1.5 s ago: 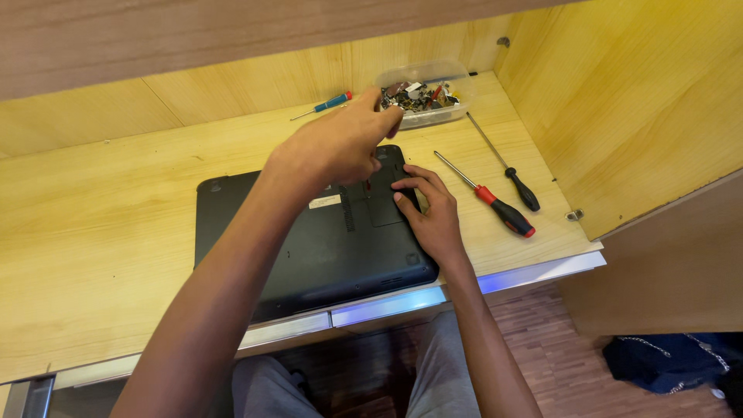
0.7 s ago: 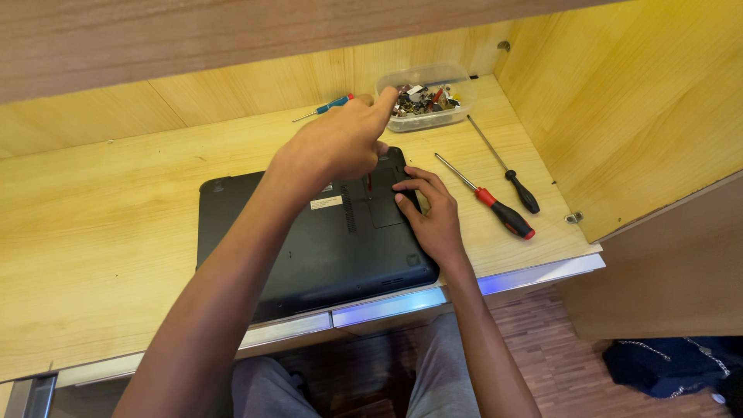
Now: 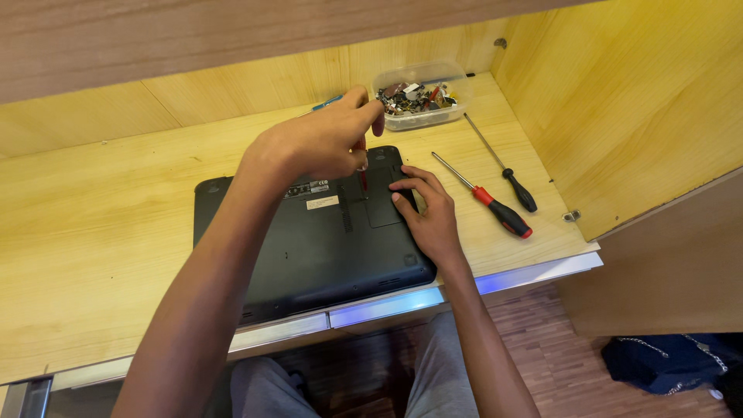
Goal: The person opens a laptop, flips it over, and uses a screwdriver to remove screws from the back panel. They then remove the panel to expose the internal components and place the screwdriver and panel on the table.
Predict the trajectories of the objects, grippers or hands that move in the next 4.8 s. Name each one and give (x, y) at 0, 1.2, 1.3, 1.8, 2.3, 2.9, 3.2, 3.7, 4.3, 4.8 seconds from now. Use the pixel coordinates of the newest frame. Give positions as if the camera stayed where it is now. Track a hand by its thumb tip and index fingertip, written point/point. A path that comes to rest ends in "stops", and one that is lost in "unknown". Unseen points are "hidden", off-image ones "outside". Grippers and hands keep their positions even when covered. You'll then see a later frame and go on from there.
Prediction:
red tester screwdriver with clear handle: (361, 149) (332, 148) (323, 163) (305, 167) (292, 161) (289, 156) (287, 159) (298, 162) (294, 158) (306, 171)
left hand: (363, 162)/(371, 134) (320, 135)/(316, 134) (311, 155)/(309, 152) (291, 158)/(288, 160) (276, 155)/(275, 157) (272, 151)/(273, 156) (270, 152)/(272, 156) (277, 162)/(279, 165) (279, 166)/(272, 163) (300, 175)/(291, 171)
right hand: (396, 193)/(392, 187) (395, 197)/(391, 189) (390, 198)/(386, 188) (363, 196)/(369, 196) (371, 204)/(365, 200) (373, 205)/(370, 190) (380, 199)/(380, 195) (331, 163)/(329, 159) (350, 161)/(345, 153) (324, 168)/(320, 165)

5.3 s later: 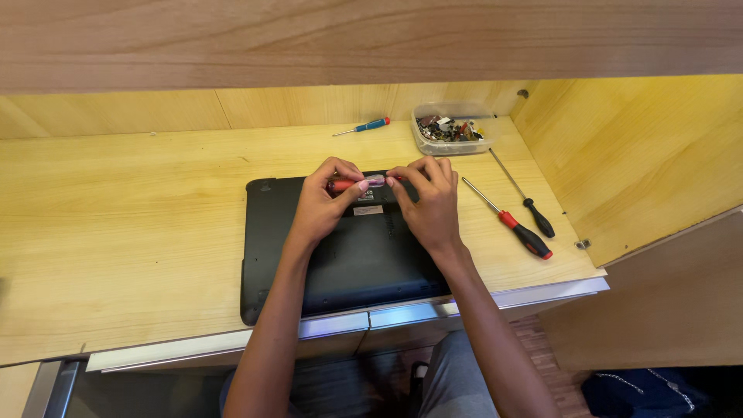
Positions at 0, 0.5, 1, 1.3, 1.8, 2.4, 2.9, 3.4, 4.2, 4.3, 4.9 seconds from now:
red tester screwdriver with clear handle: (375, 181) (322, 154) (298, 186) (298, 191) (304, 190) (303, 193) stops
small black access panel with silver underside: (420, 211) (420, 211) (422, 208) (419, 212) (421, 213) (453, 204) (459, 216) (460, 210) (496, 211) (489, 214) (496, 213)
left hand: (366, 184)/(359, 180) (296, 154)/(316, 155) (284, 186)/(293, 180) (283, 190)/(294, 185) (289, 190)/(298, 186) (287, 192)/(297, 187) stops
right hand: (389, 178)/(389, 175) (450, 222)/(450, 200) (414, 211)/(421, 176) (403, 213)/(408, 169) (393, 212)/(408, 170) (456, 197)/(433, 158) (468, 203)/(470, 176) (479, 206)/(487, 184) (512, 190)/(507, 179) (500, 191)/(492, 177) (499, 195)/(499, 172)

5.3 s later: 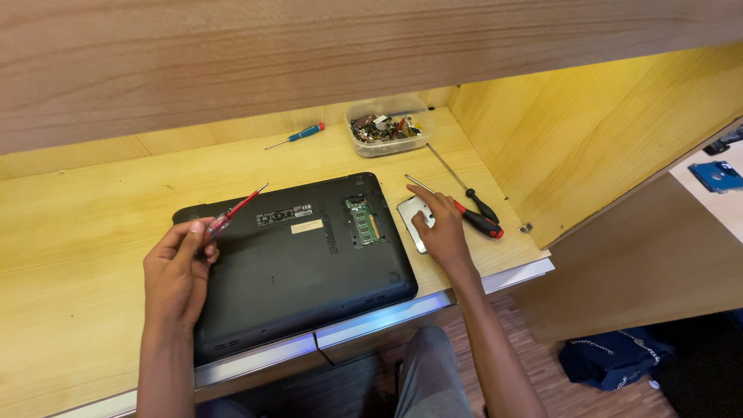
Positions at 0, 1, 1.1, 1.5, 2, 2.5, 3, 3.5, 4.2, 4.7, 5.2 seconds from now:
red tester screwdriver with clear handle: (219, 223) (296, 203) (339, 204) (384, 209) (389, 219) (390, 222) (388, 220) (386, 225) (385, 225) (388, 223) (353, 194)
left hand: (200, 224)/(211, 219) (290, 221)/(279, 217) (333, 217)/(321, 211) (382, 221)/(371, 218) (387, 229)/(379, 226) (388, 230)/(380, 228) (384, 228)/(376, 227) (383, 232)/(372, 233) (383, 232)/(372, 234) (382, 235)/(383, 229) (353, 202)/(355, 178)
right hand: (420, 216)/(408, 186) (404, 205)/(394, 197) (405, 206)/(394, 198) (403, 207)/(402, 198) (397, 217)/(397, 208) (398, 222)/(399, 215) (411, 210)/(408, 206) (398, 216)/(399, 214) (397, 220)/(396, 220) (393, 223)/(395, 216) (459, 204)/(451, 204)

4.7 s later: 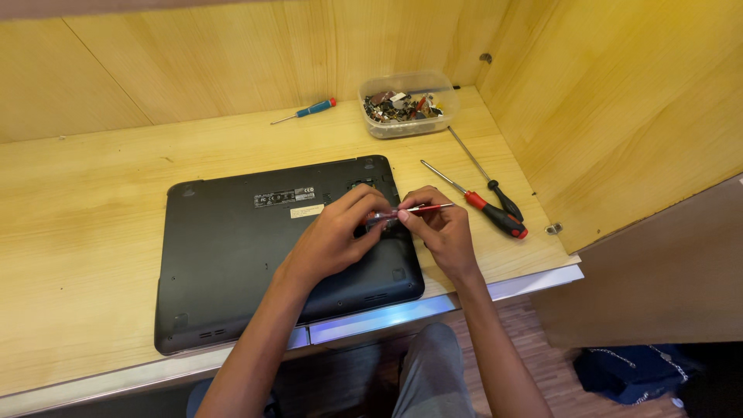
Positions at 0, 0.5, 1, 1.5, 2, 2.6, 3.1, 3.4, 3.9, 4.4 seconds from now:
black and silver ASUS laptop: (288, 248) (288, 248) (288, 248) (288, 248) (288, 248) (287, 246) (287, 249) (286, 248) (292, 275) (297, 312)
red tester screwdriver with clear handle: (391, 214) (354, 178) (445, 196) (153, 232) (83, 273) (82, 281) stops
left hand: (384, 227)/(385, 221) (354, 188)/(357, 160) (455, 210)/(441, 186) (165, 237)/(156, 217) (85, 277)/(66, 249) (274, 326)/(279, 256) (213, 353)/(193, 277) (208, 359)/(196, 289) (211, 384)/(212, 325) outside/(213, 392)
right hand: (398, 213)/(401, 205) (476, 196)/(466, 196) (446, 219)/(450, 185) (465, 196)/(456, 185) (458, 190)/(447, 186) (412, 188)/(405, 190) (392, 226)/(385, 222) (376, 318)/(367, 263) (385, 347)/(377, 284) (364, 387)/(369, 379)

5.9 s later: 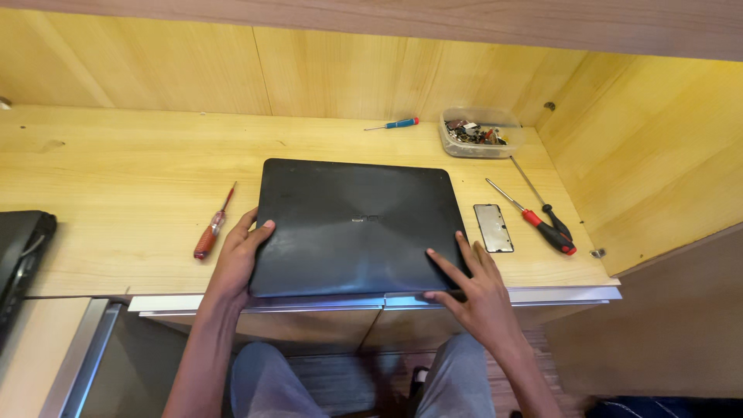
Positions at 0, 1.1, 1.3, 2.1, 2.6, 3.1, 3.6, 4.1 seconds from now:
black and silver ASUS laptop: (359, 226) (373, 217) (374, 216) (373, 211) (374, 207) (374, 212) stops
left hand: (273, 223)/(277, 205) (363, 302)/(367, 249) (354, 278)/(366, 254) (289, 34)/(288, 43) (332, 70)/(319, 58) (313, 286)/(283, 215) (307, 285)/(298, 239) (301, 282)/(297, 260)
right hand: (428, 297)/(430, 252) (437, 278)/(470, 230) (443, 277)/(480, 226) (472, 262)/(483, 237) (468, 265)/(467, 242) (449, 282)/(471, 237) stops

